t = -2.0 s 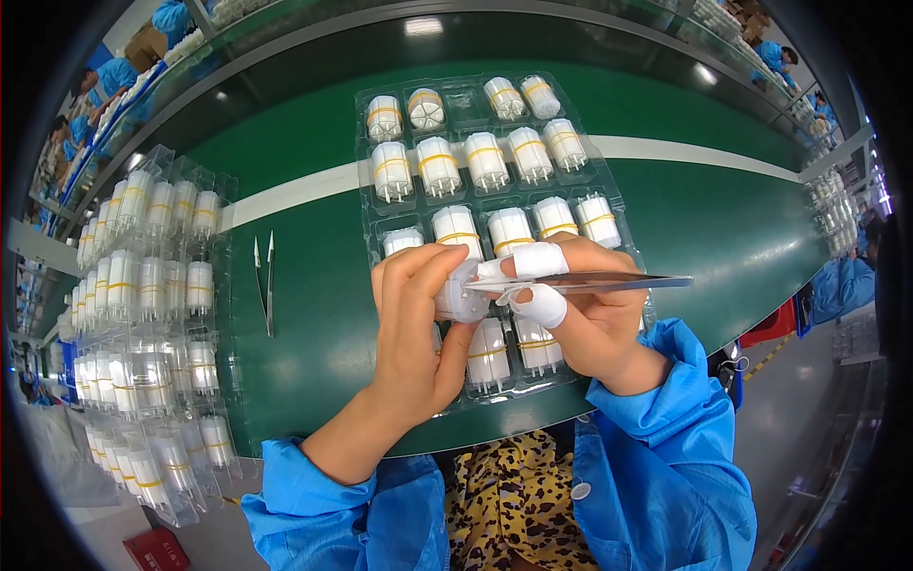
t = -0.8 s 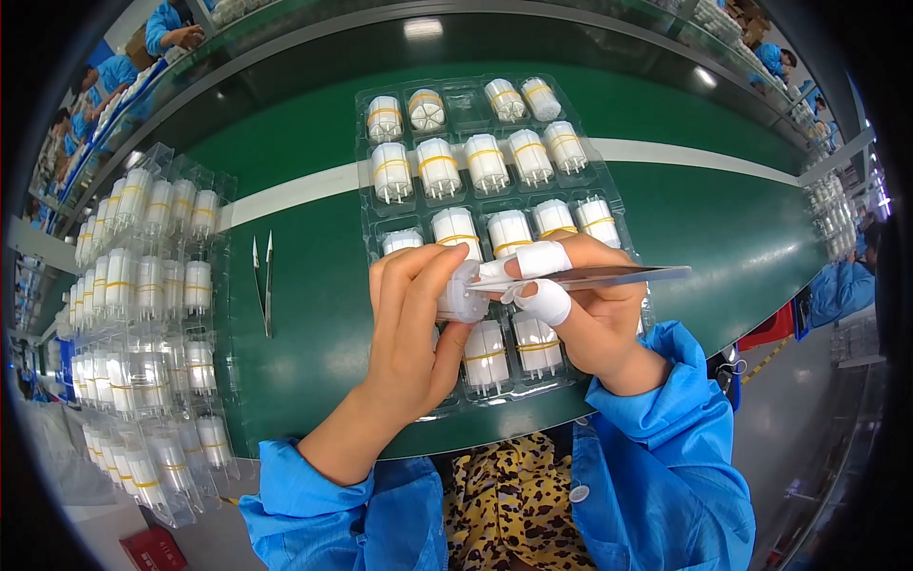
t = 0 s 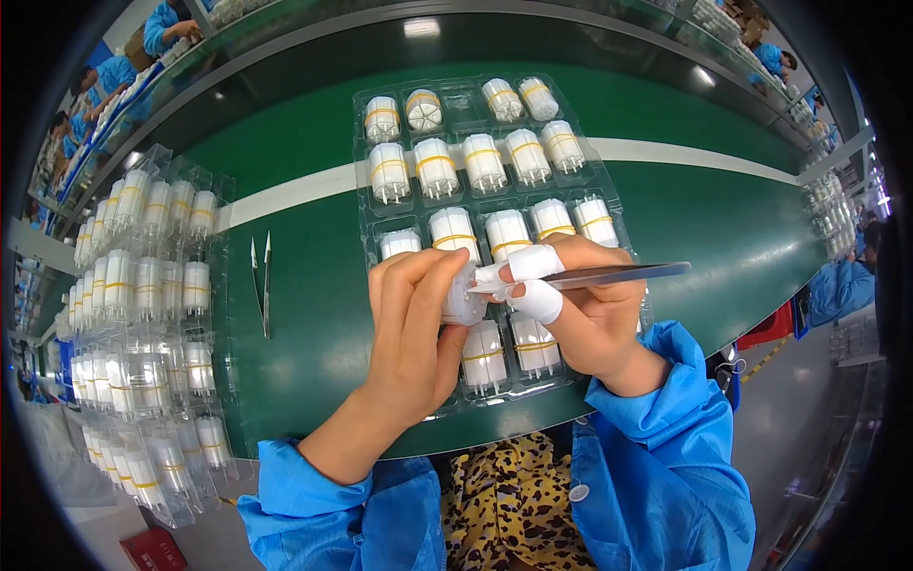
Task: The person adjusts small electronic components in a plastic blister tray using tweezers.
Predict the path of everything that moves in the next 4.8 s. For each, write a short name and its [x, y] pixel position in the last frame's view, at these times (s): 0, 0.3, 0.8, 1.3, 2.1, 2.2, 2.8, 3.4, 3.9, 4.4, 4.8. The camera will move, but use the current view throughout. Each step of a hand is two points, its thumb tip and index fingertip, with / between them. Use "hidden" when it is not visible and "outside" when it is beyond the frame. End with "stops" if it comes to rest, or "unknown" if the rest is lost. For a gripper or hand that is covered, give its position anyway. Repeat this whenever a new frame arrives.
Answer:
metal tweezers with white tips: [578, 278] [581, 288] [577, 300] [589, 285] [590, 285] [588, 284] [593, 255] [576, 288] [575, 288] [575, 281] [573, 280]
left hand: [459, 315]/[467, 257] [457, 319]/[465, 256] [455, 320]/[467, 255] [474, 330]/[470, 258] [476, 334]/[472, 263] [475, 334]/[471, 262] [459, 326]/[464, 263] [454, 322]/[462, 260] stops
right hand: [520, 293]/[513, 262] [515, 299]/[509, 270] [511, 309]/[505, 279] [524, 301]/[517, 266] [526, 299]/[518, 265] [522, 296]/[517, 264] [543, 281]/[537, 238] [517, 308]/[511, 266] [517, 306]/[508, 274] [518, 301]/[514, 265] [518, 302]/[513, 266]

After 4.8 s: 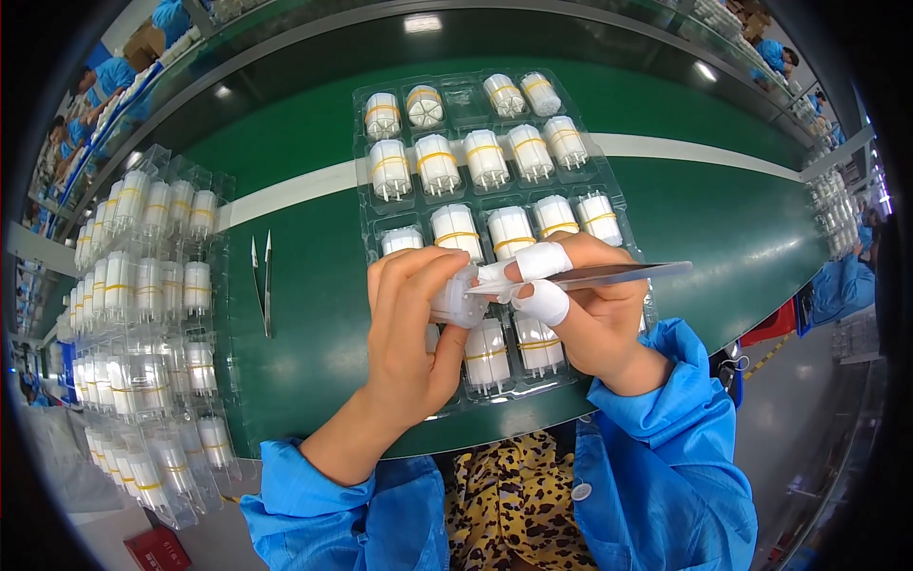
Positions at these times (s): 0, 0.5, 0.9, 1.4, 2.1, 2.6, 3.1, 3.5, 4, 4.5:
metal tweezers with white tips: [578, 278] [584, 289] [587, 314] [584, 311] [585, 275] [585, 285] [586, 291] [603, 269] [579, 277] [582, 277]
left hand: [457, 314]/[465, 258] [468, 319]/[466, 261] [464, 322]/[463, 272] [462, 322]/[465, 271] [461, 323]/[465, 263] [473, 326]/[470, 265] [472, 326]/[470, 267] [451, 300]/[442, 257] [455, 309]/[452, 252] [454, 308]/[458, 255]
right hand: [521, 300]/[516, 264] [518, 306]/[514, 273] [513, 328]/[512, 293] [512, 327]/[511, 292] [518, 302]/[514, 267] [520, 298]/[516, 267] [519, 296]/[512, 273] [533, 293]/[528, 255] [520, 300]/[512, 260] [522, 299]/[517, 263]

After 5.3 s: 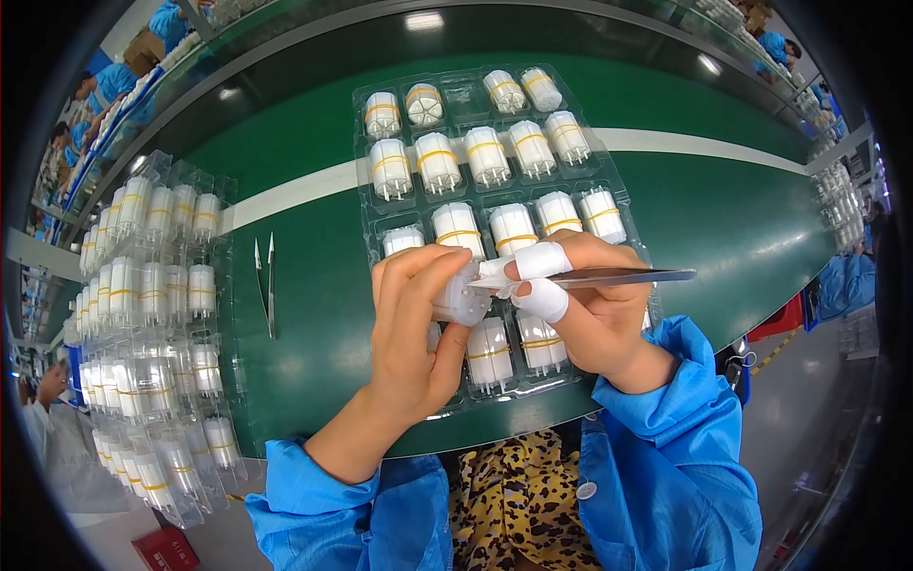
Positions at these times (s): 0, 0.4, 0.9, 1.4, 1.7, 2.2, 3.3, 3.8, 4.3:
metal tweezers with white tips: [581, 278] [579, 284] [594, 262] [588, 276] [586, 279] [591, 274] [707, 141] [660, 149] [669, 158]
white cylindrical component bundle with yellow band: [461, 293] [464, 294] [463, 302] [463, 299] [462, 298] [466, 300] [435, 283] [449, 239] hidden
white cylindrical component bundle with yellow band: [424, 104] [424, 104] [424, 104] [424, 104] [424, 104] [424, 104] [424, 104] [424, 104] [462, 94]
left hand: [462, 310]/[464, 255] [462, 313]/[467, 256] [459, 324]/[466, 258] [458, 324]/[466, 257] [467, 327]/[469, 259] [463, 322]/[470, 259] [464, 318]/[428, 232] [472, 267]/[450, 207] [473, 91]/[447, 74]
right hand: [523, 294]/[516, 264] [518, 296]/[510, 271] [535, 291]/[526, 251] [525, 295]/[518, 257] [526, 296]/[519, 259] [527, 287]/[524, 258] [690, 137]/[671, 116] [653, 139]/[635, 134] [653, 146]/[636, 138]

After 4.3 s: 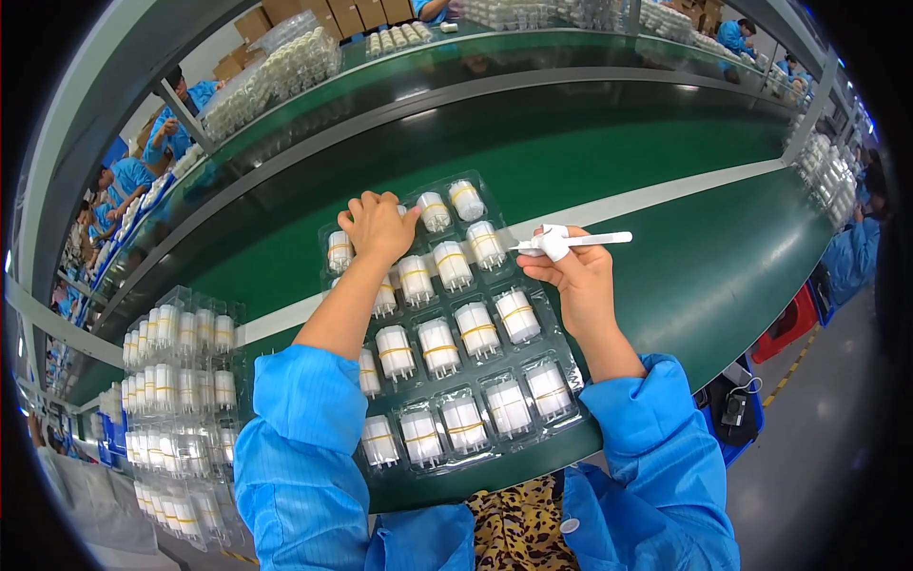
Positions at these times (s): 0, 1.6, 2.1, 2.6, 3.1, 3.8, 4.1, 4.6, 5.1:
metal tweezers with white tips: [571, 243] [568, 246] [566, 247] [565, 248] [559, 249] [559, 251] [559, 251] [554, 252] [563, 247]
white cylindrical component bundle with yellow band: [404, 218] [417, 219] [417, 219] [417, 219] [417, 219] [417, 219] [417, 219] [417, 219] [425, 213]
white cylindrical component bundle with yellow band: [466, 200] [474, 199] [487, 202] [496, 202] [499, 204] [491, 201] stops
left hand: [414, 212]/[392, 199] [480, 212]/[471, 195] [493, 220]/[478, 196] [489, 215]/[487, 199] [496, 218]/[497, 198] [416, 208]/[402, 187] [403, 228]/[393, 194] [420, 210]/[405, 188] [435, 216]/[422, 197]

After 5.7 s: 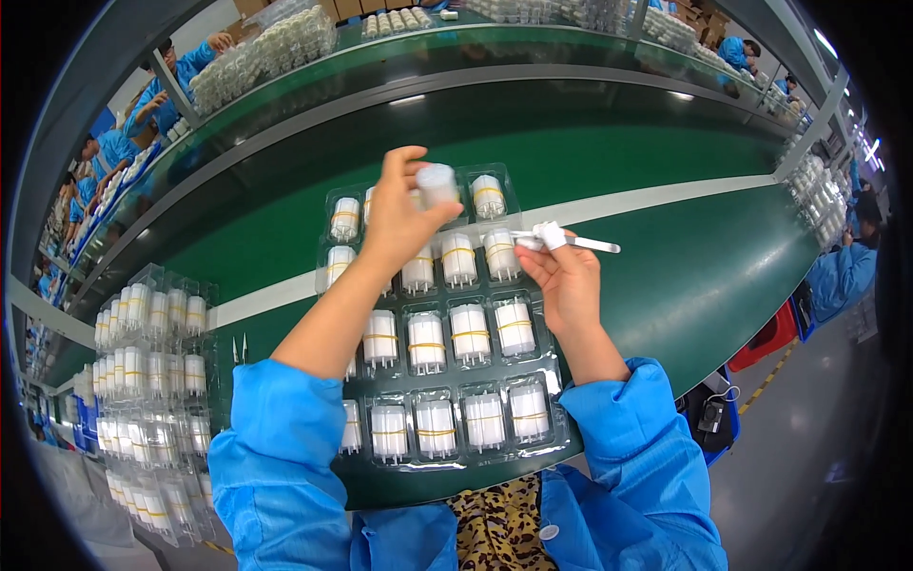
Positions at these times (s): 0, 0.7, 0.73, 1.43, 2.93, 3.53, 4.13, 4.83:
metal tweezers with white tips: [566, 240] [631, 194] [637, 190] [399, 411] [412, 401] [410, 401] [401, 397] [405, 396]
white cylindrical component bundle with yellow band: [438, 188] [341, 351] [338, 353] [357, 393] [370, 405] [373, 401] [357, 396] [362, 386]
left hand: [451, 212]/[427, 162] [368, 367]/[329, 315] [365, 370]/[326, 320] [376, 415]/[355, 367] [381, 428]/[370, 384] [382, 418]/[369, 379] [382, 411]/[347, 365] [367, 406]/[347, 359]
right hand: [549, 231]/[540, 232] [613, 183]/[601, 173] [625, 178]/[611, 164] [367, 415]/[350, 389] [382, 408]/[366, 389] [376, 403]/[361, 387] [375, 413]/[360, 380] [380, 406]/[367, 385]

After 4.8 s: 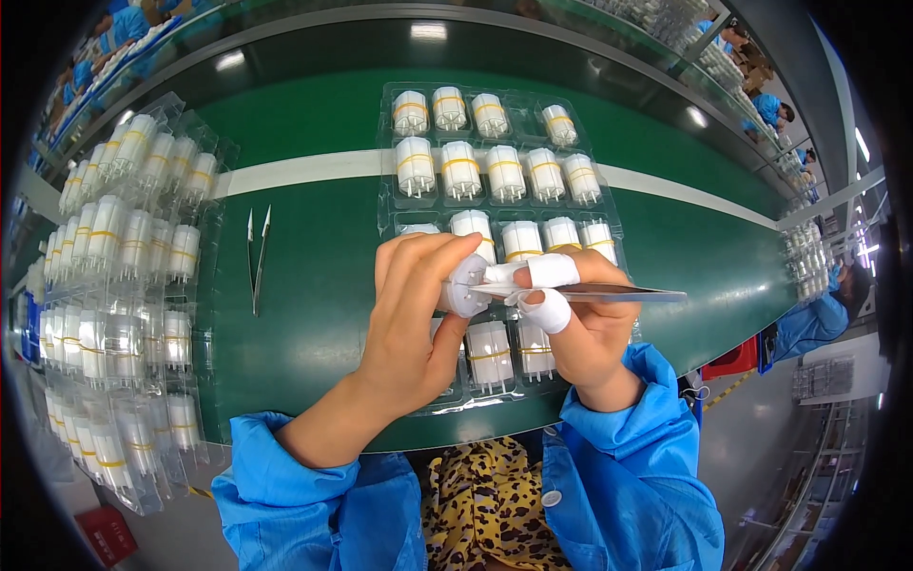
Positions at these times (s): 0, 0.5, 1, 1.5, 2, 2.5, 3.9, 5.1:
white cylindrical component bundle with yellow band: [462, 285] [467, 285] [467, 291] [471, 298] [469, 297] [467, 292] [458, 285] [471, 302]
left hand: [454, 314]/[480, 242] [456, 315]/[484, 239] [462, 322]/[488, 248] [471, 335]/[492, 258] [469, 332]/[491, 259] [446, 318]/[483, 253] [464, 312]/[470, 246] [476, 333]/[493, 263]

